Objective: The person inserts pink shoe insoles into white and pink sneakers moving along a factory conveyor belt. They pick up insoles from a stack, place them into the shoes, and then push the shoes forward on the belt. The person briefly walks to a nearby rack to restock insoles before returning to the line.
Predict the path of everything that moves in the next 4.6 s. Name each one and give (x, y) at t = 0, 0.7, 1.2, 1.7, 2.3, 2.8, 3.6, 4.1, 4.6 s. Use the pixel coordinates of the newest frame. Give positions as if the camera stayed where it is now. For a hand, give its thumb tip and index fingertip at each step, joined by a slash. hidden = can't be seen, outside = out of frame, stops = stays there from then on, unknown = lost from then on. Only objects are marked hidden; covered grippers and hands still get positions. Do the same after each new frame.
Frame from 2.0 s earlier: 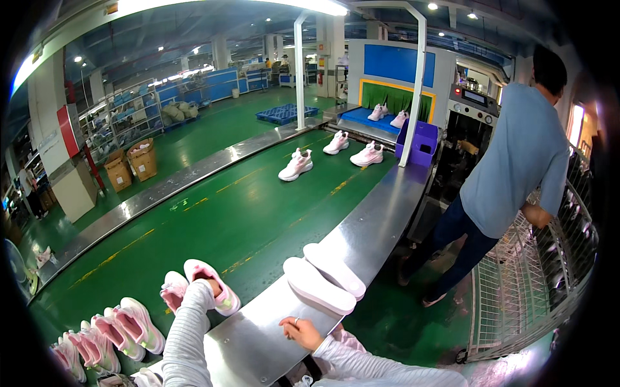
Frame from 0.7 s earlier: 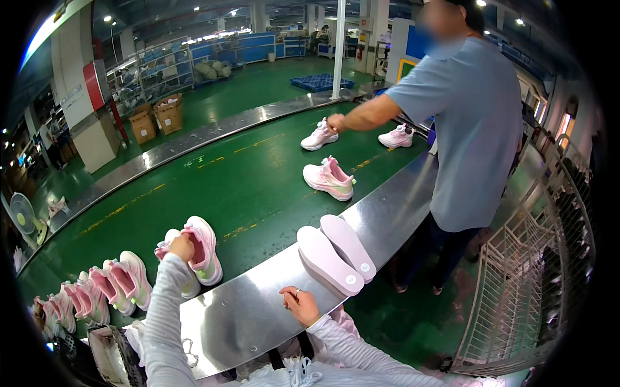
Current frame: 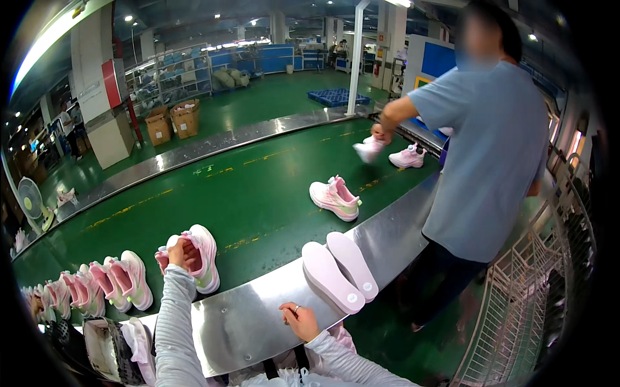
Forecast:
white and pink sneaker: (172, 259) (177, 274) (183, 268) (176, 269) (176, 269) (171, 268) (157, 263) (140, 260) (140, 260)
white and pink sneaker: (202, 258) (202, 258) (202, 258) (202, 258) (202, 258) (197, 259) (179, 248) stops
stack of pink insoles: (331, 278) (331, 278) (331, 278) (331, 278) (331, 278) (331, 278) (331, 278) (331, 278) (353, 251)
stack of pink insoles: (353, 265) (353, 265) (353, 265) (353, 265) (353, 265) (353, 265) (353, 265) (366, 239) (385, 239)
left hand: (184, 239)/(191, 240) (177, 267)/(182, 268) (175, 253)/(180, 254) (132, 287)/(132, 291) (147, 311)/(134, 301) (192, 317)/(186, 311) (166, 298)/(158, 287) (291, 281)/(284, 264) (314, 285)/(303, 273)
right hand: (285, 311)/(281, 309) (306, 311)/(301, 312) unknown

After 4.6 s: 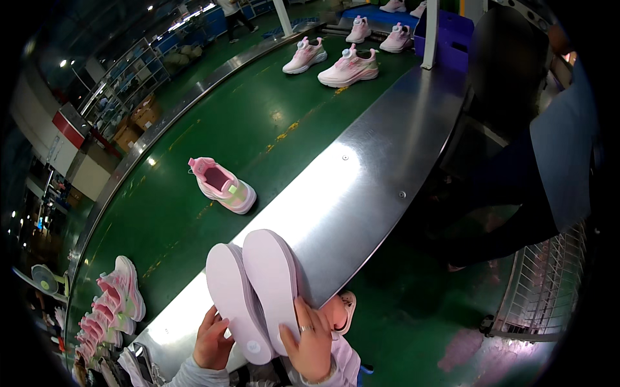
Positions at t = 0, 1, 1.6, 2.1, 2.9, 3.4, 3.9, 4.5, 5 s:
stack of pink insoles: (235, 302) (463, 236) hidden hidden hidden hidden hidden hidden hidden
stack of pink insoles: (272, 288) (489, 343) outside hidden hidden hidden hidden hidden hidden
left hand: (229, 323)/(225, 302) (402, 271)/(407, 253) (546, 313)/(537, 319) unknown
right hand: (288, 326)/(302, 302) (463, 333)/(451, 331) outside unknown

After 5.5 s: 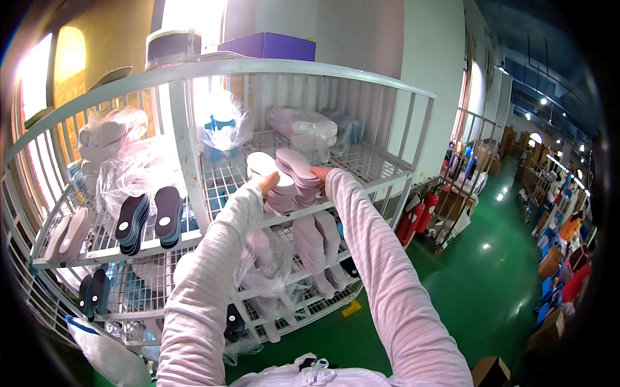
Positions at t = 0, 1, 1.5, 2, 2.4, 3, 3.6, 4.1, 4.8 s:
thick stack of pink insoles: (270, 179) (379, 210) (487, 367) hidden hidden hidden hidden hidden hidden
thick stack of pink insoles: (299, 174) (417, 214) (486, 381) hidden hidden hidden hidden hidden hidden
left hand: (276, 176)/(262, 175) (385, 259)/(368, 220) (476, 370)/(474, 374) unknown
right hand: (308, 172)/(318, 173) (409, 251)/(422, 233) (474, 378)/outside unknown

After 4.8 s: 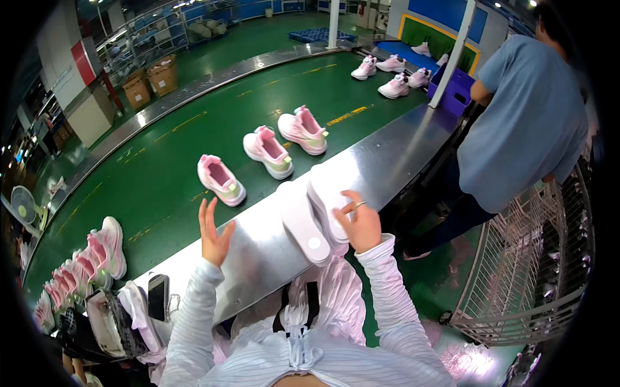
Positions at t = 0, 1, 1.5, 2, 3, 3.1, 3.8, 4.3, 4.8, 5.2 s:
white and pink sneaker: (221, 179) (221, 198) (213, 196) (196, 182) (208, 197) (208, 199) (200, 198) (162, 175) stops
white and pink sneaker: (267, 152) (267, 152) (267, 152) (267, 152) (267, 152) (267, 152) (267, 152) (240, 177) (227, 182) (217, 179)
single pink insole: hidden (312, 222) (218, 193) hidden hidden hidden hidden hidden hidden hidden
single pink insole: hidden hidden hidden hidden (331, 190) (330, 192) (347, 157) (265, 171) hidden hidden
left hand: (233, 227)/(215, 201) (222, 181)/(222, 180) (211, 179)/(214, 181) (195, 186)/(199, 180) (212, 200)/(207, 200) (213, 203)/(208, 202) (217, 218)/(217, 216) (236, 170)/(228, 151) (214, 172)/(211, 173) (207, 172)/(205, 177)
right hand: (335, 215)/(345, 194) (318, 251)/(330, 221) (223, 196)/(228, 196) (199, 186)/(208, 186) (335, 217)/(351, 198) (334, 215)/(351, 194) (350, 181)/(358, 172) (257, 170)/(268, 176) (201, 169)/(206, 167) (209, 179)/(214, 174)

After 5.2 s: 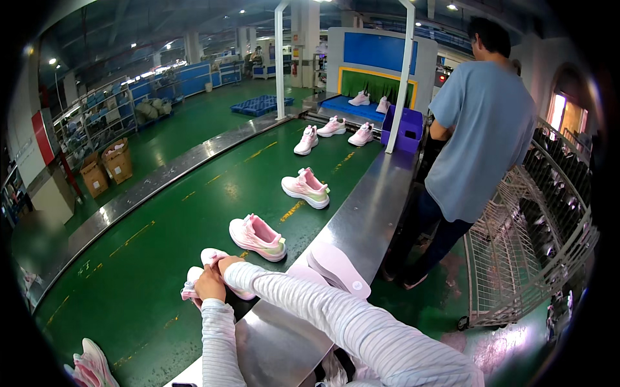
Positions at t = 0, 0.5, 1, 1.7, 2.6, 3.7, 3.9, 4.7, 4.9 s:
white and pink sneaker: (226, 272) (228, 266) (221, 272) (244, 285) (241, 287) (236, 294) (188, 319) stops
white and pink sneaker: (258, 237) (258, 237) (258, 237) (258, 237) (258, 237) (258, 237) (258, 237) (245, 273) (249, 277)
single pink insole: hidden hidden hidden hidden hidden hidden hidden (326, 277) (282, 273)
left hand: (214, 268)/(211, 272) (218, 270)/(215, 277) (214, 275)/(212, 280) (232, 276)/(228, 274) (243, 292)/(238, 293) (215, 277)/(204, 272) (231, 272)/(218, 257) (248, 268)/(228, 251) (239, 265)/(231, 265)
right hand: (219, 274)/(221, 268) (217, 273)/(218, 268) (211, 279)/(213, 273) (304, 325)/(299, 314) (339, 322)/(335, 316) (341, 322)/(338, 319) (355, 321)/(351, 319) (342, 294)/(341, 275) (310, 285)/(310, 278)

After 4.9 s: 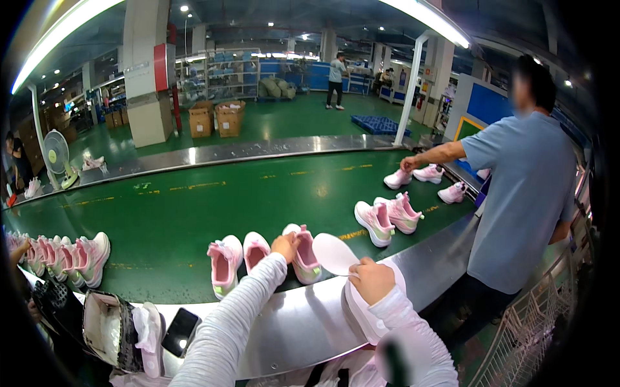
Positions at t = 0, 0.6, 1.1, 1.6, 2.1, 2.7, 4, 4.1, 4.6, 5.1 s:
white and pink sneaker: (303, 253) (302, 257) (281, 241) (283, 238) (277, 252) (272, 258) (262, 259) stops
white and pink sneaker: (374, 223) (374, 223) (374, 223) (374, 223) (346, 220) (294, 249) (298, 254) (302, 258) (323, 253) (322, 252)
single pink insole: (337, 255) (308, 258) hidden hidden hidden hidden hidden hidden hidden hidden
single pink insole: hidden hidden hidden hidden hidden hidden (351, 273) (339, 268) hidden hidden
left hand: (301, 240)/(294, 237) (303, 244)/(297, 244) (284, 239)/(282, 241) (276, 236)/(276, 241) (277, 251)/(275, 248) (274, 257)/(271, 249) (296, 238)/(291, 222) (301, 241)/(294, 228) (318, 241)/(316, 231) (319, 240)/(317, 232)
right hand: (353, 276)/(356, 271) (315, 259)/(317, 259) (281, 250)/(287, 248) (268, 246)/(272, 246) (363, 233)/(369, 222) (325, 265)/(323, 253) (353, 269)/(349, 270) (343, 265)/(338, 267) (321, 258)/(327, 252) (309, 254)/(315, 251)

